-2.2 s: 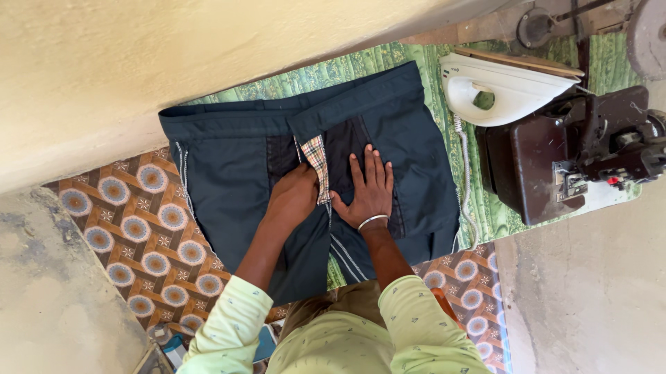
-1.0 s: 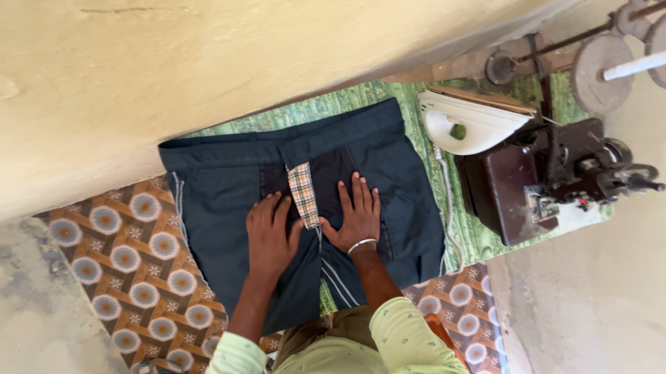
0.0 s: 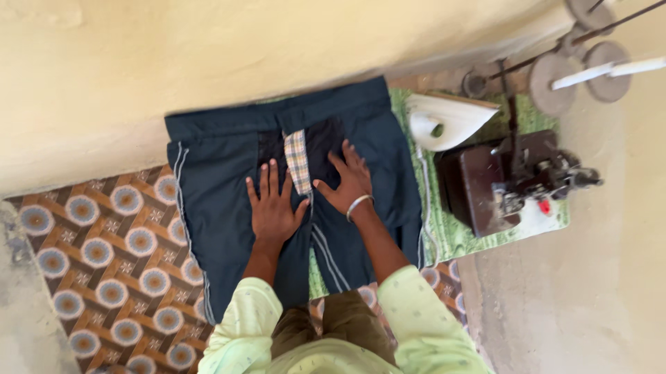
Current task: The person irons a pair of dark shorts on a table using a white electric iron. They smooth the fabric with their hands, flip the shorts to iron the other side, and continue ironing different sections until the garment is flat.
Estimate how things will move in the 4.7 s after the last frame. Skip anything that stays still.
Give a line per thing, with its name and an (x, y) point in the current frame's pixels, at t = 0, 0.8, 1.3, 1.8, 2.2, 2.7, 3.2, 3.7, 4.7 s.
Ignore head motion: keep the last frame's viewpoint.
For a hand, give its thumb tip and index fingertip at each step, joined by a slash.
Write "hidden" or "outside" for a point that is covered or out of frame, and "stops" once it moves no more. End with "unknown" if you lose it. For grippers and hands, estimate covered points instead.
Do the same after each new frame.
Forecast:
white electric iron: (445, 121) (441, 113) (497, 188) (384, 209) (342, 184) (334, 154) (359, 145) (380, 142) (364, 142)
left hand: (308, 199)/(288, 170) (303, 208)/(289, 171) (300, 206)/(287, 166) (297, 191)/(289, 157) (296, 162)/(293, 131) (300, 158)/(292, 120) (309, 169)/(289, 119) stops
right hand: (318, 181)/(334, 154) (437, 133)/(451, 129) (518, 221)/(516, 214) (394, 220)/(388, 215) (341, 175)/(338, 179) (319, 138)/(334, 138) (348, 124)/(363, 124) (371, 120)/(385, 126) (356, 123)/(370, 123)

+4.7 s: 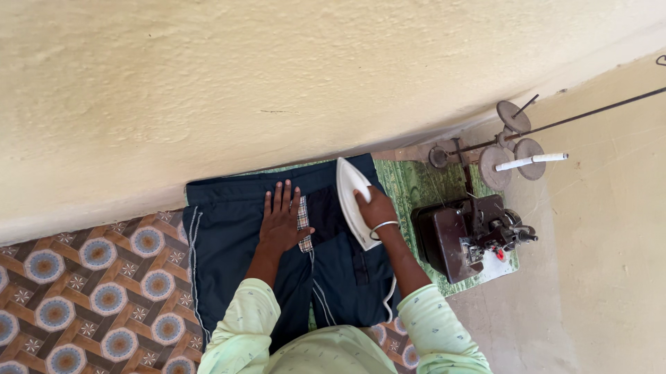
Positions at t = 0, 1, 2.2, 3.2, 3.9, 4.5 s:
white electric iron: (358, 204) (377, 251) (363, 205) (373, 223) (401, 273) (403, 275)
right hand: (356, 192)/(365, 190) (378, 242)/(383, 246) (382, 197)/(374, 199) (389, 213)/(378, 223) (413, 262)/(405, 269) (412, 262)/(407, 269)

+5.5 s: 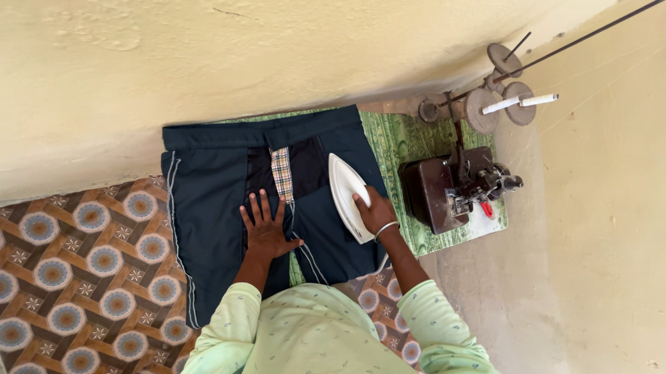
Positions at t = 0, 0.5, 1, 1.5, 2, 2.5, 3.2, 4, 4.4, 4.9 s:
white electric iron: (352, 197) (342, 183) (340, 178) (357, 206) (368, 213) (379, 204) (379, 190) (350, 182) (360, 175) (361, 185)
right hand: (355, 195)/(363, 189) (345, 178)/(354, 176) (341, 172)/(351, 175) (359, 201)/(368, 204) (372, 208)/(380, 211) (384, 196)/(387, 199) (381, 185)/(387, 185) (350, 177)/(359, 176) (361, 169)/(371, 170) (358, 184)/(368, 183)

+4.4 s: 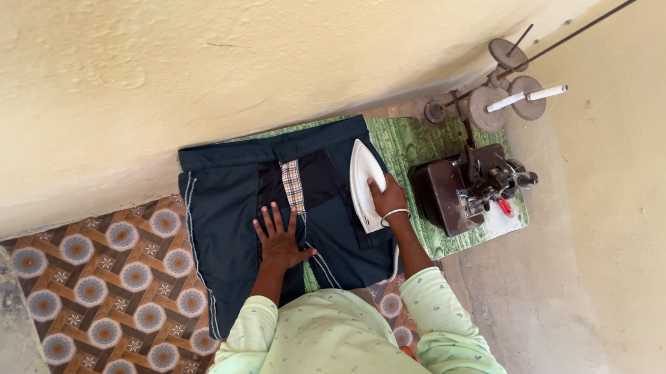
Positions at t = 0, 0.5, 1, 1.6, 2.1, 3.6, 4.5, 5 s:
white electric iron: (368, 186) (369, 196) (383, 269) (389, 265) (382, 267) (345, 229) (326, 220) (325, 213)
left hand: (317, 252)/(292, 207) (317, 254)/(292, 208) (316, 250)/(291, 203) (281, 284)/(273, 249) (260, 284)/(247, 267) (270, 266)/(255, 267) stops
right hand: (368, 180)/(379, 180) (366, 195)/(377, 193) (380, 270)/(387, 262) (389, 267)/(396, 260) (380, 271)/(389, 264) (346, 230)/(353, 216) (326, 222)/(335, 209) (326, 214)/(335, 201)

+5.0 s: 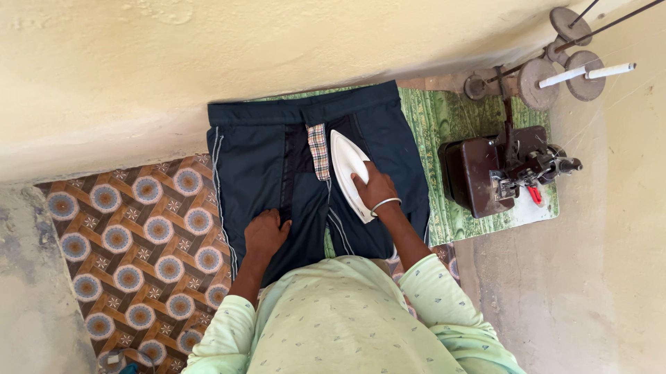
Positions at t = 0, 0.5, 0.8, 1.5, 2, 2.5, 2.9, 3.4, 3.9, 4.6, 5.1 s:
white electric iron: (353, 175) (352, 168) (352, 169) (354, 168) (354, 174) (350, 182) (357, 169) (386, 134) (382, 139) (338, 152) (335, 154)
right hand: (354, 176)/(363, 164) (350, 165)/(362, 154) (351, 168)/(360, 156) (352, 165)/(362, 153) (352, 172)/(360, 161) (347, 182)/(356, 171) (355, 162)/(368, 152) (388, 118)/(393, 114) (380, 124)/(392, 116) (333, 139)/(340, 124) (333, 151)/(342, 134)

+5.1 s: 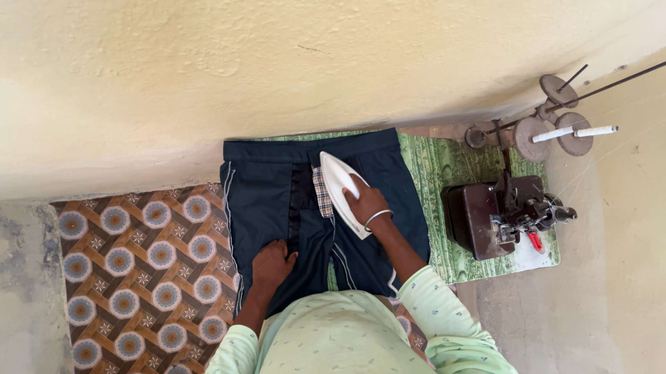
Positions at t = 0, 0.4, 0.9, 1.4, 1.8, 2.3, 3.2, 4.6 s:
white electric iron: (346, 193) (346, 201) (356, 235) (398, 223) (398, 226) (400, 227) (400, 227) (374, 256)
left hand: (296, 254)/(284, 255) (296, 256)/(283, 256) (298, 264)/(286, 255) (337, 281)/(331, 268) (311, 265)/(311, 259) (306, 248)/(300, 258) (334, 281)/(327, 281) (340, 269)/(342, 210)
right hand: (345, 191)/(353, 175) (347, 198)/(354, 181) (351, 229)/(356, 212) (396, 227)/(410, 215) (381, 239)/(390, 230) (359, 270)/(351, 257) (365, 268)/(369, 260) (377, 266)/(383, 242)

